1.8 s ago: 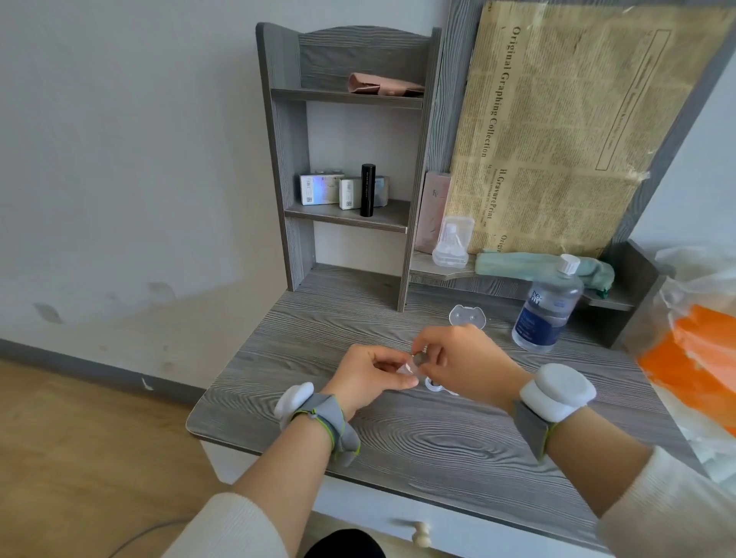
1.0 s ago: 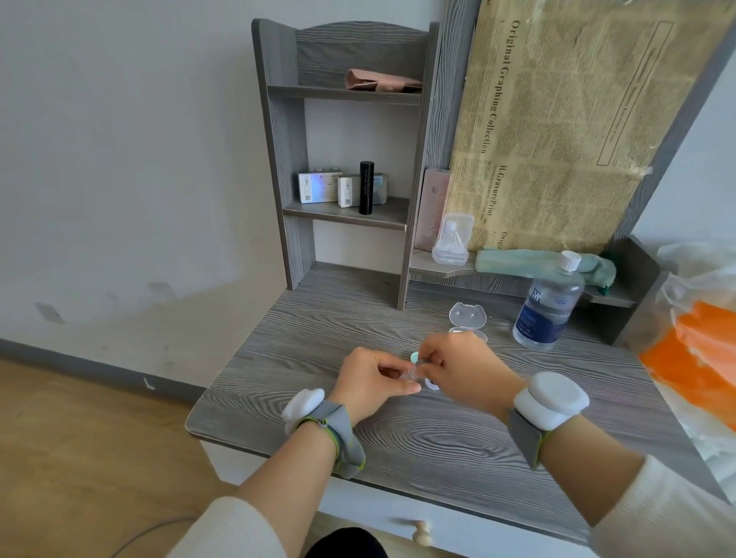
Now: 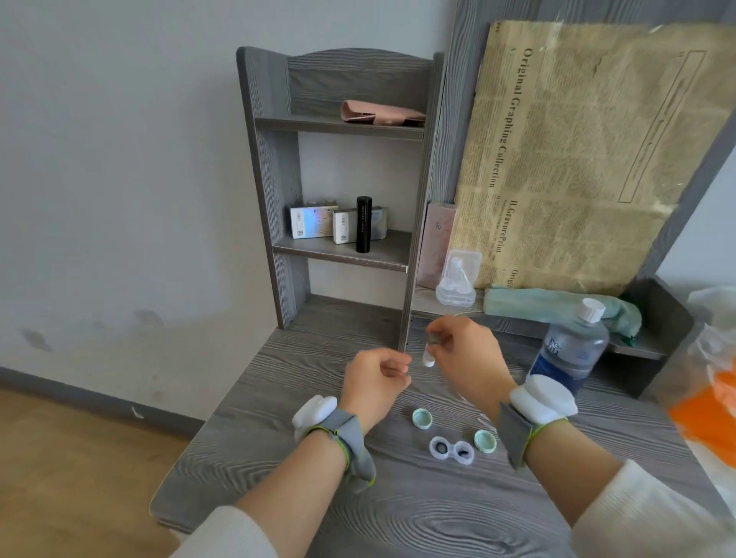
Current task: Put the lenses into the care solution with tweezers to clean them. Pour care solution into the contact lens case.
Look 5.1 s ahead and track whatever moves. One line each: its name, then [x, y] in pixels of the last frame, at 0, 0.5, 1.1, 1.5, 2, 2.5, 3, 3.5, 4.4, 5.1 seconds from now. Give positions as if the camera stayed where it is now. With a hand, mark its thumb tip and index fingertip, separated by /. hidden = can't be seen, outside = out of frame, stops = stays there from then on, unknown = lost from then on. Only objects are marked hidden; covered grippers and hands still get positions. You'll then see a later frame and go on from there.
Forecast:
care solution bottle with blue label: [568, 352] [568, 352] [568, 352] [568, 352] [568, 352] [567, 358] [563, 381] [530, 389] [521, 397] [541, 394]
white bottle cap: [591, 309] [591, 309] [591, 309] [591, 309] [591, 309] [591, 313] [582, 336] [531, 355] hidden [380, 412]
left hand: [406, 377]/[411, 360] [398, 368]/[408, 362] [401, 375]/[408, 366] [410, 394]/[420, 386] [420, 403]/[431, 394] [421, 399]/[429, 390] [428, 388]/[437, 378] [533, 345]/[542, 324] [538, 347]/[489, 357] [389, 414]/[388, 392]
right hand: [434, 345]/[425, 332] [422, 342]/[421, 331] [421, 346]/[431, 332] [484, 355]/[485, 357] [560, 391]/[593, 376] [534, 366]/[584, 345] [532, 393]/[572, 369] [516, 430]/[528, 376] [507, 437]/[518, 377] [519, 432]/[540, 389]

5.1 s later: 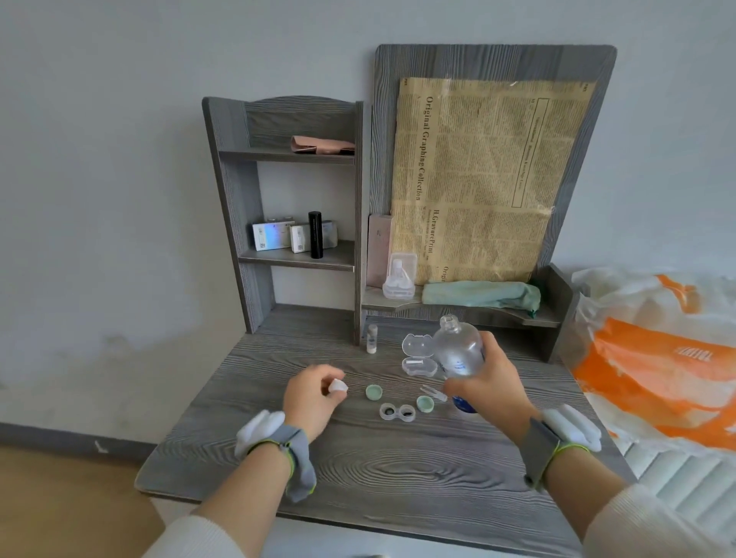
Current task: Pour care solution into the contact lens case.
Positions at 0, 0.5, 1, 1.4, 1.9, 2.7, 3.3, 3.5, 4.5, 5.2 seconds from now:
care solution bottle with blue label: [459, 354] [457, 361] [455, 365] [439, 369] [439, 378] stops
white double-well contact lens case: [397, 412] [397, 412] [401, 401] [407, 379] [407, 384] [406, 388] stops
left hand: [345, 390]/[345, 373] [385, 410]/[380, 390] [399, 405]/[395, 388] [404, 377]/[411, 361] [403, 381]/[412, 366] [401, 386]/[409, 370] [405, 387]/[409, 371] stops
right hand: [445, 387]/[460, 352] [448, 392]/[457, 353] [448, 397]/[455, 352] [439, 398]/[443, 353] [445, 400]/[440, 356] [451, 399]/[437, 355] stops

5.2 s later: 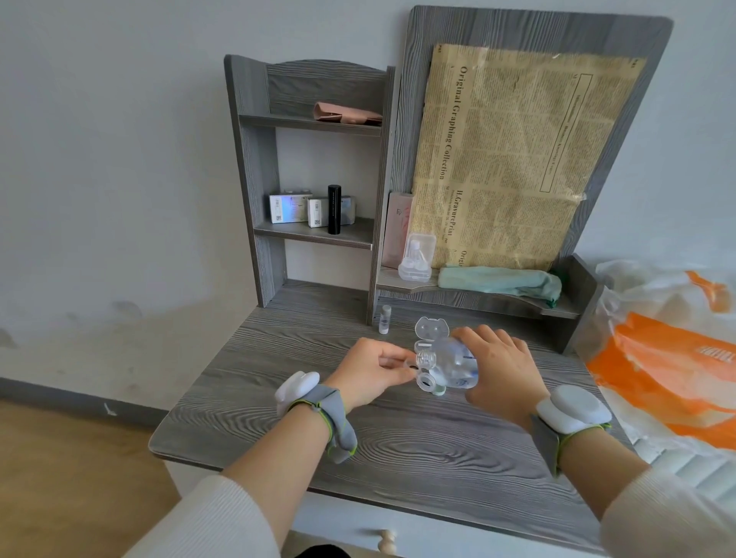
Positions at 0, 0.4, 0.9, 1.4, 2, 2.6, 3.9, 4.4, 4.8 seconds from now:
left hand: [416, 371]/[420, 358] [416, 372]/[421, 358] [416, 371]/[420, 358] [417, 374]/[420, 360] [415, 373]/[420, 360] [405, 366]/[412, 355] [402, 366]/[410, 356] [402, 367]/[409, 359] [401, 370]/[406, 362]

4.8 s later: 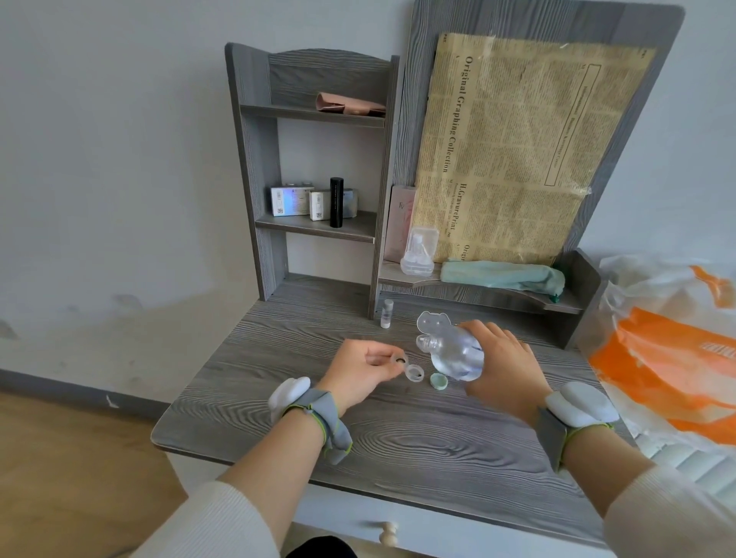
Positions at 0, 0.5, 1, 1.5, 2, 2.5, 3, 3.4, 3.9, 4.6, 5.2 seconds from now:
care solution bottle with blue label: [457, 353] [477, 339] [478, 338] [479, 338] [478, 336] [475, 336] [470, 327] [470, 332] [463, 332] [455, 323] [511, 318]
white bottle cap: hidden [352, 354] [352, 354] [352, 354] [356, 357] [368, 338] [441, 301] [445, 312] [437, 310] [428, 309] [522, 271]
white double-well contact lens case: [407, 367] [406, 383] [403, 390] stops
left hand: [403, 364]/[408, 356] [400, 379]/[404, 369] [400, 382]/[401, 368] [399, 390]/[397, 375] [362, 363]/[353, 324] [363, 337]/[372, 340] [451, 309]/[447, 295] [452, 324]/[459, 298] [464, 303]/[439, 308] [415, 310]/[426, 309] [387, 323]/[394, 318]
right hand: [465, 376]/[455, 332] [472, 375]/[477, 325] [473, 375]/[479, 325] [474, 375]/[480, 325] [472, 374]/[477, 323] [470, 373]/[474, 324] [466, 365]/[467, 312] [468, 365]/[467, 314] [465, 362]/[462, 310] [458, 355]/[454, 302] [486, 324]/[518, 297]

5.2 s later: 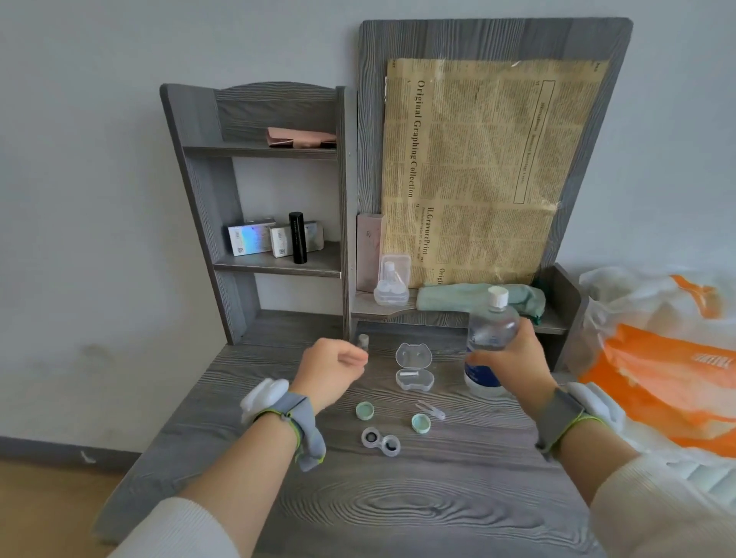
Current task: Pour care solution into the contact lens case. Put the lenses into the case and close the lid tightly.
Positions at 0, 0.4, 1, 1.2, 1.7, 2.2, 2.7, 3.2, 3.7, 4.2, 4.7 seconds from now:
green lens case lid: [421, 423] [421, 423] [421, 423] [421, 423] [421, 423] [421, 427] [393, 426] [392, 436] stops
left hand: [360, 364]/[368, 356] [369, 367]/[378, 364] [355, 377]/[366, 375] [352, 397]/[363, 393] [378, 450]/[379, 410] [388, 448]/[378, 423] [382, 444]/[379, 420] [382, 443]/[379, 418] [382, 442]/[380, 422] stops
right hand: [466, 355]/[498, 322] [467, 346]/[504, 320] [472, 358]/[513, 325] [473, 369]/[523, 335] [422, 419]/[417, 399] [414, 424]/[403, 410] [395, 435]/[400, 433] [393, 441]/[377, 428] [386, 438]/[387, 428] [390, 440]/[389, 432] [388, 440]/[383, 423]

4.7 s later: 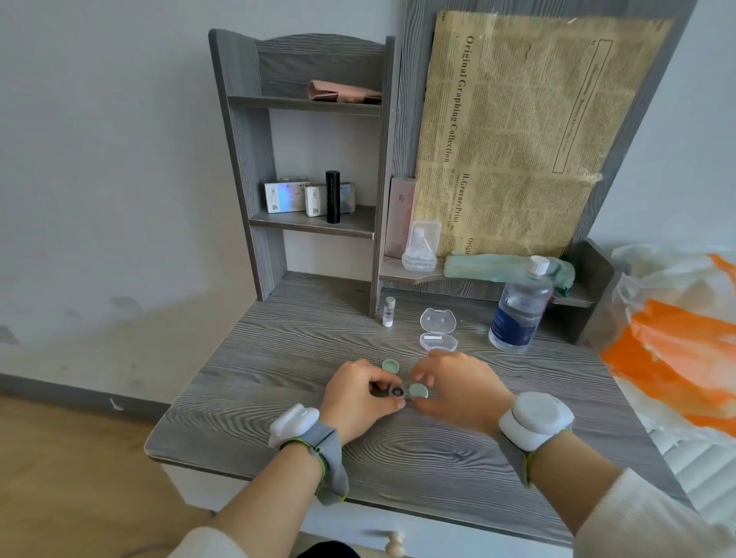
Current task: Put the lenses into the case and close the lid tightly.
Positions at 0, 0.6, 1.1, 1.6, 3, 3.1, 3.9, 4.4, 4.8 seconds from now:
green lens case lid: [390, 366] [390, 366] [390, 366] [390, 366] [393, 370] [398, 381] [399, 390] stops
left hand: [408, 396]/[407, 379] [408, 396]/[407, 378] [407, 396]/[406, 377] [407, 396]/[403, 376] [404, 371]/[394, 366] [405, 384]/[394, 375] [402, 395]/[412, 378] [409, 399]/[410, 360] [403, 396]/[411, 361]
right hand: [414, 393]/[409, 378] [417, 392]/[408, 381] [409, 392]/[407, 379] [414, 390]/[412, 381] [413, 393]/[422, 389] [412, 393]/[420, 387] stops

